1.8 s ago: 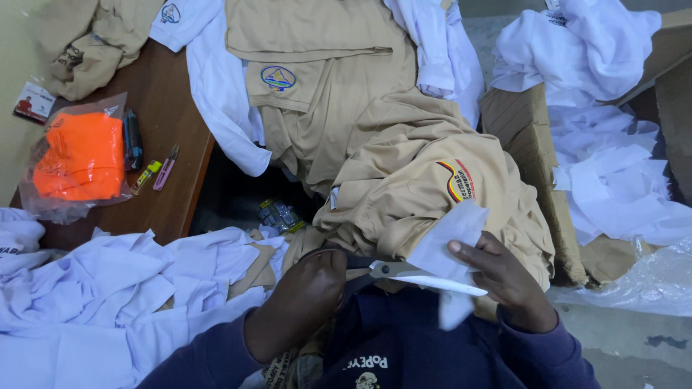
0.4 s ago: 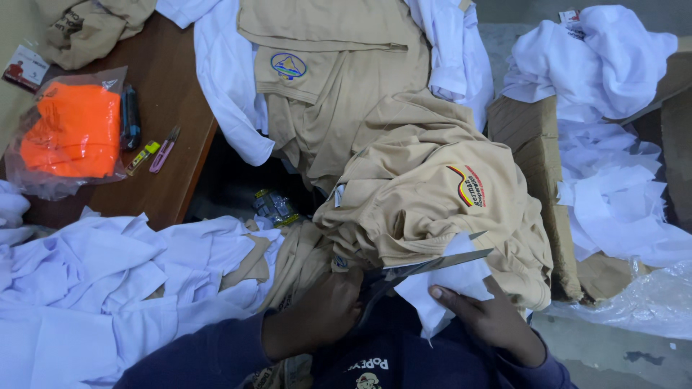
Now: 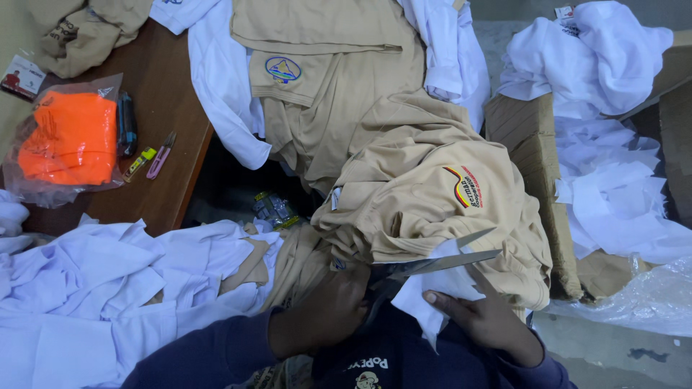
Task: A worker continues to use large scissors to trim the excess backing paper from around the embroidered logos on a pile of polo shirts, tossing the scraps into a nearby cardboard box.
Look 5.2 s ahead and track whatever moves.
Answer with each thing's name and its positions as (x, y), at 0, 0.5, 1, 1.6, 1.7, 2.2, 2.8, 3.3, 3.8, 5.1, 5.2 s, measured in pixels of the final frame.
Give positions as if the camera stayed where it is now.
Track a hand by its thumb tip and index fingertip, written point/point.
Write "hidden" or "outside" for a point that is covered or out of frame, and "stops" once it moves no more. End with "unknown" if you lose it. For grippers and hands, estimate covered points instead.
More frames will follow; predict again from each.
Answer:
large black-handled scissors: (402, 270) (423, 186) (442, 180) (436, 213) (412, 184) (417, 211) (393, 270) (399, 264) (378, 265) (387, 288) (389, 288)
beige embroidered polo shirt: (391, 219) (432, 225) (432, 225) (411, 214) (411, 214) (416, 204) (399, 209) (398, 209) (397, 208) (396, 216) (398, 215)
white backing paper scrap: (438, 287) (570, 211) hidden hidden hidden hidden hidden hidden hidden hidden hidden
small white backing paper piece: hidden (466, 212) (466, 212) (506, 186) (527, 232) (495, 209) (460, 216) (443, 244) (438, 257) (420, 299) (419, 297)
left hand: (360, 303)/(364, 289) (426, 222)/(421, 194) (436, 214)/(428, 197) (425, 225)/(468, 245) (446, 222)/(446, 192) (413, 250)/(417, 251) (374, 311)/(369, 294) (384, 305)/(392, 287) (335, 288)/(338, 278) (346, 314)/(348, 304) (349, 313)/(352, 303)
right hand: (429, 294)/(431, 254) (563, 205)/(564, 194) (514, 185)/(529, 147) (517, 216)/(503, 204) (531, 268)/(514, 274) (492, 224)/(473, 226) (443, 243)/(439, 236) (425, 270)/(421, 273) (465, 253)/(450, 261) (427, 298)/(459, 316) (422, 303)/(439, 309)

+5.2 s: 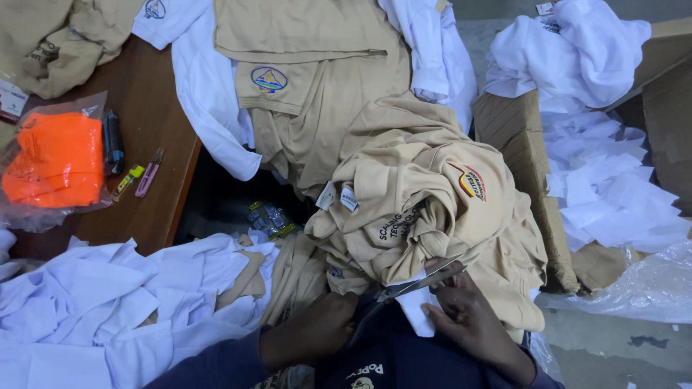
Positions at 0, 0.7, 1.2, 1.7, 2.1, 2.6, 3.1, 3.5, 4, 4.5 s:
large black-handled scissors: (387, 294) (423, 190) (429, 222) (437, 256) (406, 210) (411, 209) (385, 205) (366, 202) (453, 178) (380, 219)
beige embroidered polo shirt: (391, 221) (413, 215) (449, 229) (433, 233) (432, 229) (425, 230) (425, 227) (430, 230) (433, 232) (420, 225)
small white backing paper piece: (417, 304) (586, 145) hidden hidden hidden hidden hidden hidden hidden hidden
left hand: (348, 322)/(351, 312) (415, 228)/(403, 221) (440, 266)/(443, 255) (432, 283)/(431, 277) (401, 244)/(395, 234) (418, 243)/(406, 230) (431, 246)/(427, 223) (425, 245)/(424, 217) (446, 206)/(444, 201) (398, 258)/(375, 230)
right hand: (420, 309)/(439, 315) (588, 174)/(598, 173) (507, 230)/(499, 228) (481, 260)/(474, 256) (447, 259)/(443, 269) (453, 249)/(436, 251) (520, 232)/(460, 200) (444, 250)/(432, 249) (432, 243)/(419, 237) (421, 225)/(416, 197)

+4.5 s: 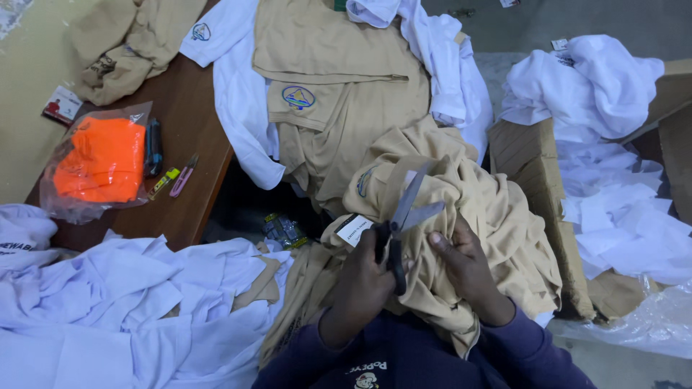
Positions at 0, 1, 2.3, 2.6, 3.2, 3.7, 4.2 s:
large black-handled scissors: (395, 227) (353, 207) (359, 188) (374, 183) (409, 159) (408, 287) (402, 298)
beige embroidered polo shirt: (432, 232) (451, 229) (438, 220) (446, 226) (446, 228) (437, 223) (417, 222)
large white backing paper sheet: hidden (417, 220) (449, 240) (456, 238) (470, 234) (480, 232) (470, 227)
left hand: (411, 263)/(390, 237) (392, 238)/(385, 232) (404, 234)/(393, 221) (415, 226)/(405, 215) (444, 211)/(434, 199) (390, 327)/(392, 323) (383, 347)/(385, 335)
right hand: (433, 234)/(429, 209) (487, 243)/(462, 215) (563, 244)/(548, 236) (415, 290)/(439, 238) (453, 288)/(452, 268) (483, 255)/(463, 250) (459, 253)/(449, 254)

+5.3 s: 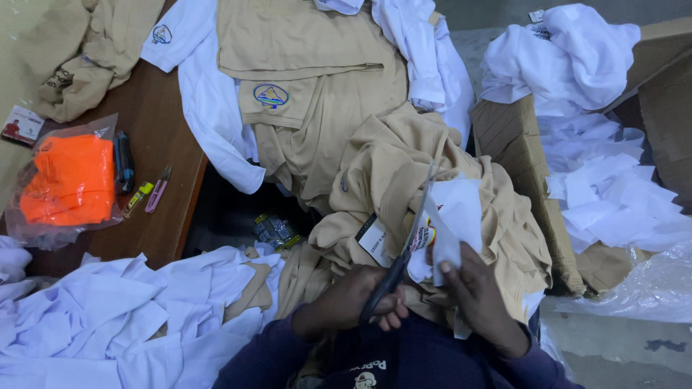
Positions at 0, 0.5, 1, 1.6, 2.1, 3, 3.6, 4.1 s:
large black-handled scissors: (404, 257) (374, 268) (380, 285) (392, 278) (402, 281) (432, 274) (380, 213) (347, 188)
beige embroidered polo shirt: (411, 216) (415, 209) (411, 208) (416, 210) (417, 213) (427, 207) stops
large white backing paper sheet: (454, 225) (450, 255) (483, 259) (478, 269) (464, 277) (496, 248) (459, 262) (435, 250)
left hand: (397, 303)/(399, 306) (340, 275)/(324, 277) (357, 309)/(352, 302) (354, 306)/(359, 287) (364, 310)/(368, 295) (459, 311)/(439, 291) (408, 262)/(403, 244) (389, 245)/(395, 230)
right hand: (443, 266)/(432, 256) (454, 247)/(442, 258) (460, 273)/(495, 307) (454, 284)/(445, 271) (437, 294)/(433, 290) (539, 242)/(529, 219) (544, 274)/(518, 260) (497, 278)/(482, 258)

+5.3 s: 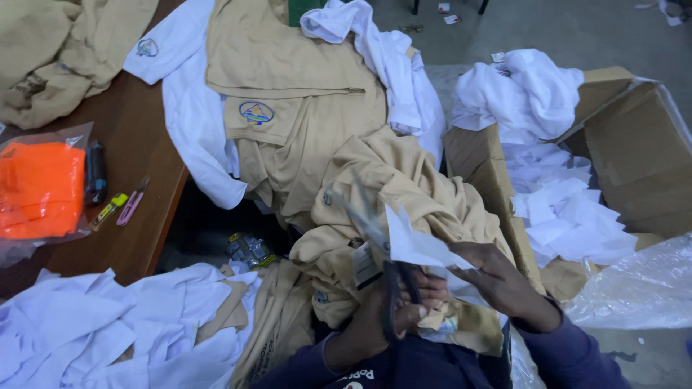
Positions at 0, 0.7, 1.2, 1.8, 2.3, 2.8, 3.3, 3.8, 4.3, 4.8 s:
large black-handled scissors: (384, 247) (396, 202) (364, 186) (338, 185) (401, 293) (395, 282) (397, 265) (394, 260) (359, 268) (359, 289)
beige embroidered polo shirt: (400, 227) (384, 203) (415, 201) (411, 193) (397, 194) (380, 197) (379, 202) (386, 202) (384, 208) (380, 210)
large white backing paper sheet: (427, 252) (442, 215) (414, 212) (404, 208) (458, 191) (448, 202) (446, 224) (433, 245) (390, 291) (377, 305)
left hand: (426, 309)/(428, 284) (397, 240)/(386, 215) (372, 212)/(365, 200) (386, 236)/(371, 212) (388, 339)/(389, 326) (391, 326)/(391, 314) (396, 288)/(382, 287) (386, 295)/(377, 287) (323, 294)/(322, 284) (337, 325)/(341, 306)
right hand: (449, 264)/(446, 269) (458, 238)/(447, 234) (418, 238)/(423, 252) (408, 243)/(416, 257) (466, 204)/(443, 206) (454, 221)/(435, 221) (435, 249)/(424, 265) (420, 265)/(414, 260) (414, 269)/(419, 278) (398, 283)/(396, 272)

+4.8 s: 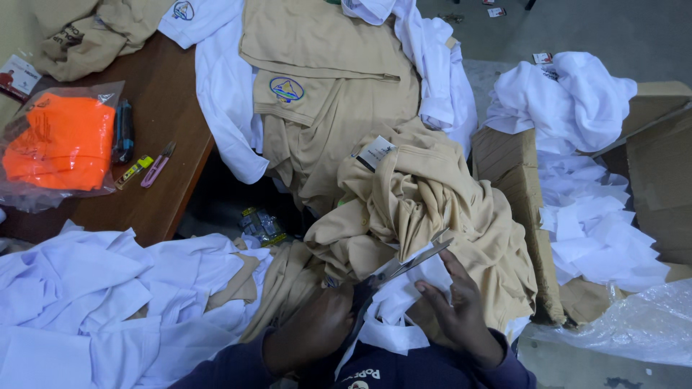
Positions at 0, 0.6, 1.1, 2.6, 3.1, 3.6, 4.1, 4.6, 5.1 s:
large black-handled scissors: (377, 281) (375, 219) (382, 176) (395, 149) (326, 203) (341, 173) (347, 170) (308, 162) (317, 170)
beige embroidered polo shirt: (413, 205) (422, 199) (422, 199) (479, 203) (421, 242) (417, 241) (431, 234) (407, 221) (419, 227)
large white backing paper sheet: (398, 303) (548, 259) (635, 230) hidden hidden hidden hidden hidden hidden
left hand: (351, 314)/(357, 295) (380, 259)/(377, 251) (407, 211)/(381, 190) (392, 181)/(387, 175) (325, 235)/(328, 219) (358, 177)/(349, 169) (391, 208)/(377, 185) (347, 196)/(336, 189) (344, 204)/(345, 201)
right hand: (420, 282)/(419, 270) (581, 253)/(587, 240) (539, 236)/(578, 216) (520, 260)/(513, 252) (505, 292)/(495, 291) (500, 304)/(483, 300) (494, 218)/(497, 213) (532, 232)/(506, 218) (479, 252)/(475, 247)

